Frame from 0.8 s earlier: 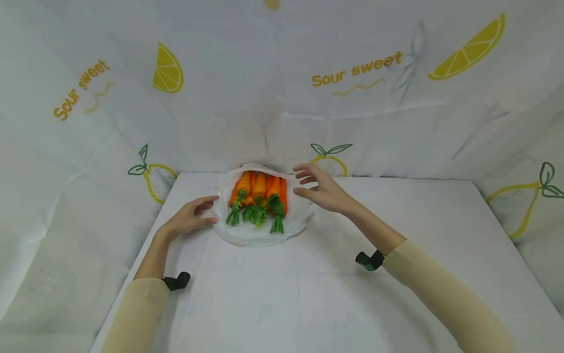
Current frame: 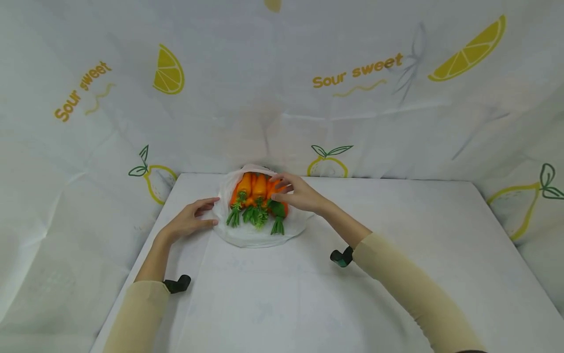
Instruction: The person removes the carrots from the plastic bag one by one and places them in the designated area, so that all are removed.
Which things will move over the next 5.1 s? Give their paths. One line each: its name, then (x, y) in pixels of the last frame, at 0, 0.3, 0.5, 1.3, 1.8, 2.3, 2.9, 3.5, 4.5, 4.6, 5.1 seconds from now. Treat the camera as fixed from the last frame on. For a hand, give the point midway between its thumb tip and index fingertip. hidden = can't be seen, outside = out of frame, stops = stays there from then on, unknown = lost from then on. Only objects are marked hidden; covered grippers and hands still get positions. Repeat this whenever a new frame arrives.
orange carrot with broad green leaves: (274, 190) (274, 190) (274, 191) (274, 192) (274, 192) (277, 191) (277, 189) (287, 179) (332, 187) (332, 188) (330, 193)
right hand: (278, 189) (276, 187) (276, 190) (274, 194) (276, 195) (277, 193) (277, 190) (289, 180) (336, 188) (336, 189) (334, 195)

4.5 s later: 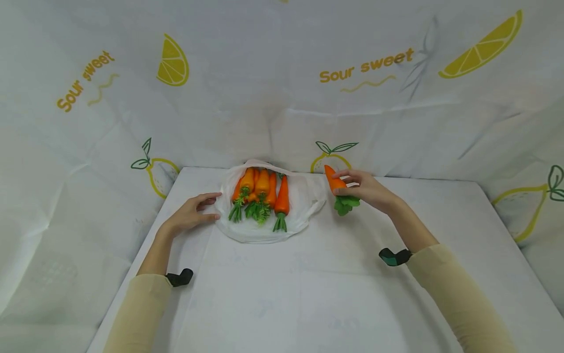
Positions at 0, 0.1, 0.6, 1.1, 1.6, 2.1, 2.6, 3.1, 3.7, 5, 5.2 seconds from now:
orange carrot with broad green leaves: (337, 184) (336, 185) (333, 190) (330, 190) (325, 191) stops
right hand: (340, 185) (340, 187) (337, 192) (335, 193) (338, 188) (331, 179) (309, 178) (288, 192) (283, 201) (282, 206) (282, 207)

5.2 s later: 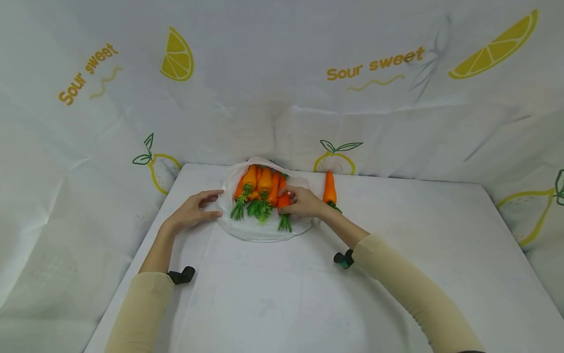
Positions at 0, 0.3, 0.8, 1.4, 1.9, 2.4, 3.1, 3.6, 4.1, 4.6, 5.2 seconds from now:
red-orange carrot with thin green stalks: (284, 198) (284, 198) (284, 197) (286, 185) (286, 178) (280, 181) (279, 183) (292, 172) (320, 167) (344, 177) (345, 187)
right hand: (284, 205) (284, 205) (286, 204) (288, 191) (289, 184) (282, 186) (283, 189) (297, 180) (328, 174) (350, 182) (351, 193)

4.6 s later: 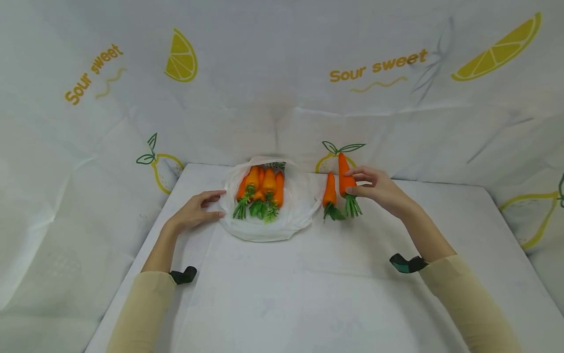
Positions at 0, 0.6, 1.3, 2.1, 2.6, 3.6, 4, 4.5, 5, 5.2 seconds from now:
red-orange carrot with thin green stalks: (346, 178) (348, 189) (344, 193) stops
right hand: (352, 184) (353, 194) (350, 198) (352, 196) (355, 187) (329, 169) (313, 169) (296, 174) (281, 178) (279, 178)

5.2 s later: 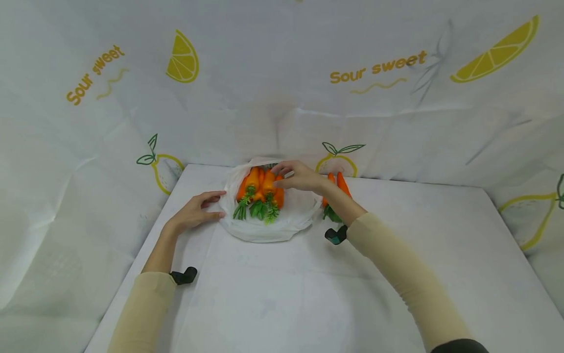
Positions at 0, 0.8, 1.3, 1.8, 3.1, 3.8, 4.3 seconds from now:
yellow-orange carrot with feathery leaves: (269, 182) (269, 183) (268, 183) (267, 183) (268, 184) (268, 183) (276, 172)
right hand: (279, 179) (271, 183) (269, 185) (267, 186) (270, 187) (271, 187) (280, 178)

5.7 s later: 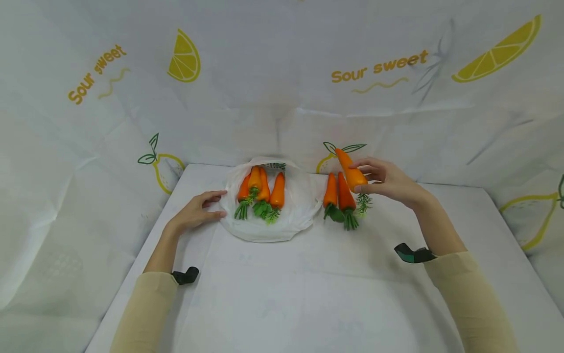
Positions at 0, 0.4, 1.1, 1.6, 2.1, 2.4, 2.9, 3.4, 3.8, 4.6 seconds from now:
yellow-orange carrot with feathery leaves: (352, 173) (363, 183) (364, 192) (361, 195) stops
right hand: (359, 179) (371, 188) (371, 195) (367, 200) (366, 200) (368, 197) (368, 192) (355, 183) (340, 175) (307, 167)

